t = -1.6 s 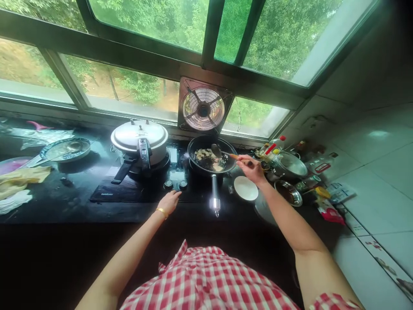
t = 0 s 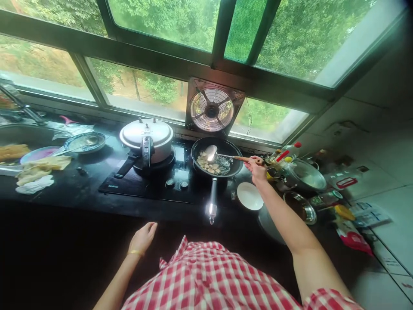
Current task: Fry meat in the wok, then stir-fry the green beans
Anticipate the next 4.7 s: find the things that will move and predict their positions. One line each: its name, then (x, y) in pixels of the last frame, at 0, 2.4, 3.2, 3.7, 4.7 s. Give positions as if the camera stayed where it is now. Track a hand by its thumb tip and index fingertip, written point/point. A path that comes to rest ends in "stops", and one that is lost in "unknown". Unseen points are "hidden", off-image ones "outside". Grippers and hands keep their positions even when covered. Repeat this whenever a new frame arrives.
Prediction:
metal spatula with wooden handle: (232, 158) hidden (235, 153) (253, 163) (243, 148)
left hand: (156, 224)/(156, 225) (180, 254)/(183, 254) (182, 255)/(184, 258) (186, 252)/(187, 254) (184, 256)/(185, 255)

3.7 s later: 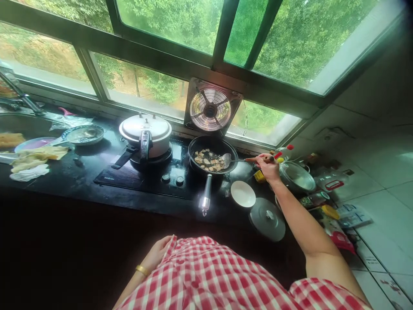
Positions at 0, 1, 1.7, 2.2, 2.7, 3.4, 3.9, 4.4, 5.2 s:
metal spatula with wooden handle: (246, 160) (238, 146) (239, 153) (230, 151) (243, 155) (244, 154) (237, 154) (244, 153) (227, 153)
right hand: (256, 156)/(259, 157) (250, 138)/(252, 142) (251, 153)/(253, 152) (238, 154)/(238, 153) (250, 159)/(250, 158) (256, 158)/(257, 157) (248, 159)/(249, 158) (251, 160)/(251, 159) (237, 155)/(238, 155)

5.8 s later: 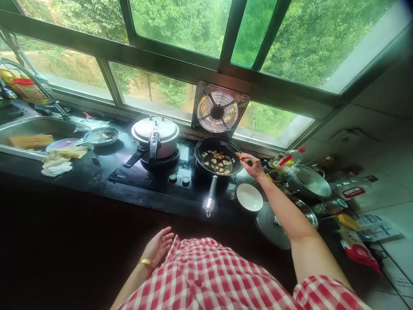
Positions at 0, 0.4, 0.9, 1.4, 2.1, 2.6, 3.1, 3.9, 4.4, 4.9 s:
metal spatula with wooden handle: (237, 155) (235, 154) (243, 158) (249, 164) (242, 154) (242, 155) (244, 153) (229, 155) (235, 154) (241, 156)
right hand: (242, 161)/(240, 160) (245, 160)/(245, 158) (256, 162)/(256, 161) (260, 166)/(262, 165) (253, 154)/(254, 154) (253, 153)/(255, 154) (252, 153)/(254, 153) (244, 153)/(246, 153) (247, 155)/(248, 154) (253, 160)/(254, 159)

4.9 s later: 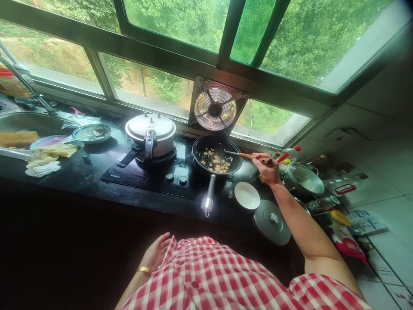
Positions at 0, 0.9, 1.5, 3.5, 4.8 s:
metal spatula with wooden handle: (241, 155) (247, 156) (254, 166) (263, 166) (254, 160)
right hand: (253, 159)/(254, 158) (256, 162)/(256, 162) (264, 164)/(265, 163) (277, 176)/(277, 173) (267, 165)/(267, 164)

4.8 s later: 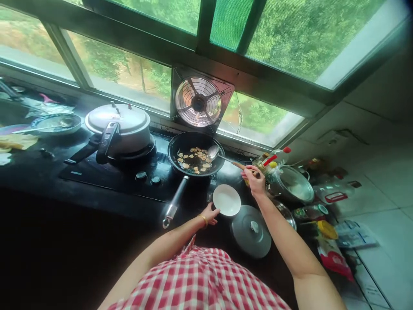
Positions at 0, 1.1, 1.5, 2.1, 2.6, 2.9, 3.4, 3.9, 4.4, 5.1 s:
metal spatula with wooden handle: (232, 163) (208, 172) (208, 188) (209, 179) (206, 178) (195, 186) (226, 173) (221, 181) (201, 186) (200, 187)
small white bowl: (226, 201) (171, 221) (126, 223) (156, 176) (157, 170) (155, 170) (153, 176) (153, 177) (153, 177) (156, 174)
fried meat slices: (195, 159) (196, 163) (200, 166) (196, 163) (191, 160) (187, 162) (189, 162) stops
left hand: (219, 210)/(212, 203) (157, 236)/(155, 223) (108, 237)/(101, 224) (147, 184)/(138, 175) (150, 176)/(142, 168) (147, 178)/(140, 171) (145, 184)/(138, 177) (145, 185)/(138, 178) (144, 184)/(137, 177) (148, 182)/(141, 175)
right hand: (245, 169)/(246, 167) (221, 187)/(220, 183) (225, 213)/(223, 208) (228, 197)/(228, 193) (227, 201)/(227, 196) (218, 214)/(216, 210) (240, 193)/(241, 189) (235, 197)/(237, 193) (215, 213)/(213, 208) (217, 218)/(215, 213)

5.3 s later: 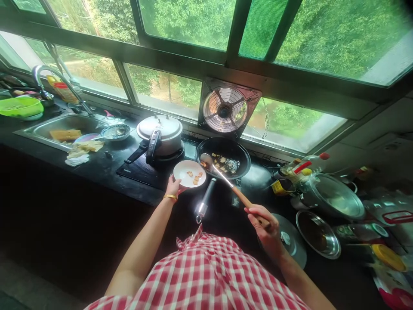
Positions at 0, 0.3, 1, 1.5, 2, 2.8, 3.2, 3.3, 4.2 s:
metal spatula with wooden handle: (232, 187) (229, 189) (239, 162) (238, 167) (241, 179) (235, 188) (236, 187) (235, 186) (257, 176)
right hand: (251, 217)/(250, 213) (255, 222)/(255, 217) (247, 175)/(247, 174) (248, 180)/(248, 179) (257, 203)/(255, 198) (255, 217)/(253, 212) (262, 221)/(261, 215) (263, 220)/(262, 214) (272, 194)/(272, 192)

